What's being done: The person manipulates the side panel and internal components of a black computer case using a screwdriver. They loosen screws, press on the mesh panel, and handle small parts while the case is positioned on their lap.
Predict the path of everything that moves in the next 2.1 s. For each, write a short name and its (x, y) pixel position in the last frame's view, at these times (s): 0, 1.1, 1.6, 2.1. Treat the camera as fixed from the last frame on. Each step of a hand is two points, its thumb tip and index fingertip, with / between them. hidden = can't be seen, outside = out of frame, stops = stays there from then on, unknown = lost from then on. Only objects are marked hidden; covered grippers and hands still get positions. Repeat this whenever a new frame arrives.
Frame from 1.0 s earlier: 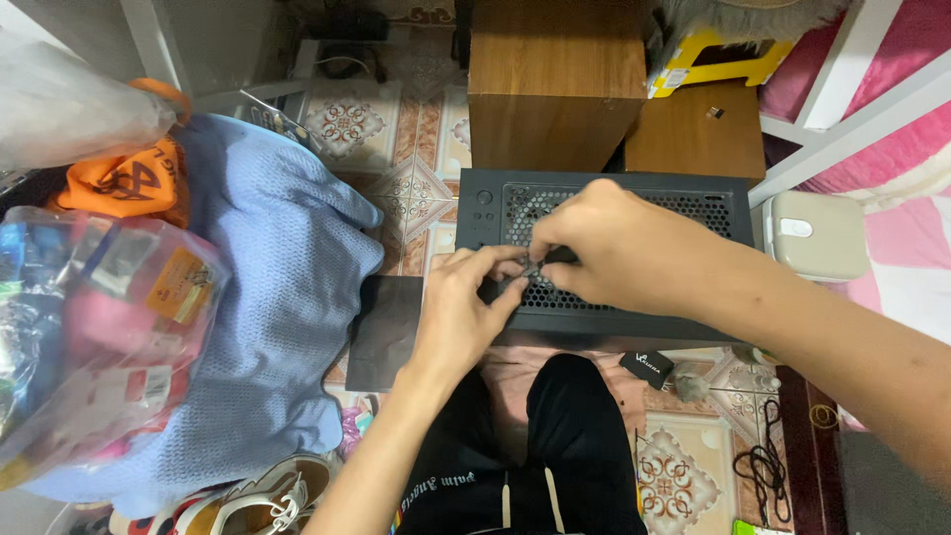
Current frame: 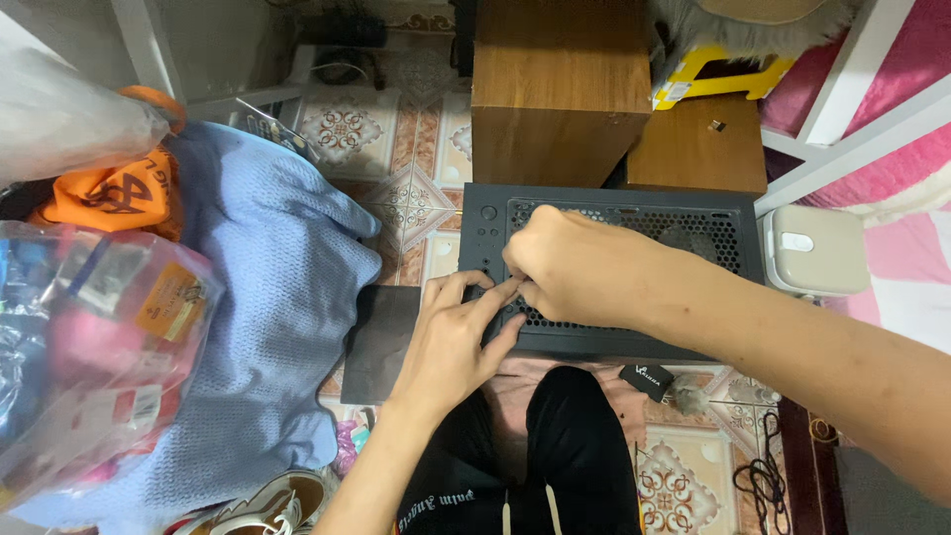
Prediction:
left hand: (518, 319)/(520, 286) (557, 171)/(535, 198) (549, 242)/(525, 248) (538, 247)/(525, 249)
right hand: (529, 283)/(540, 284) (521, 271)/(537, 281) (541, 272)/(535, 265) (507, 283)/(507, 271)

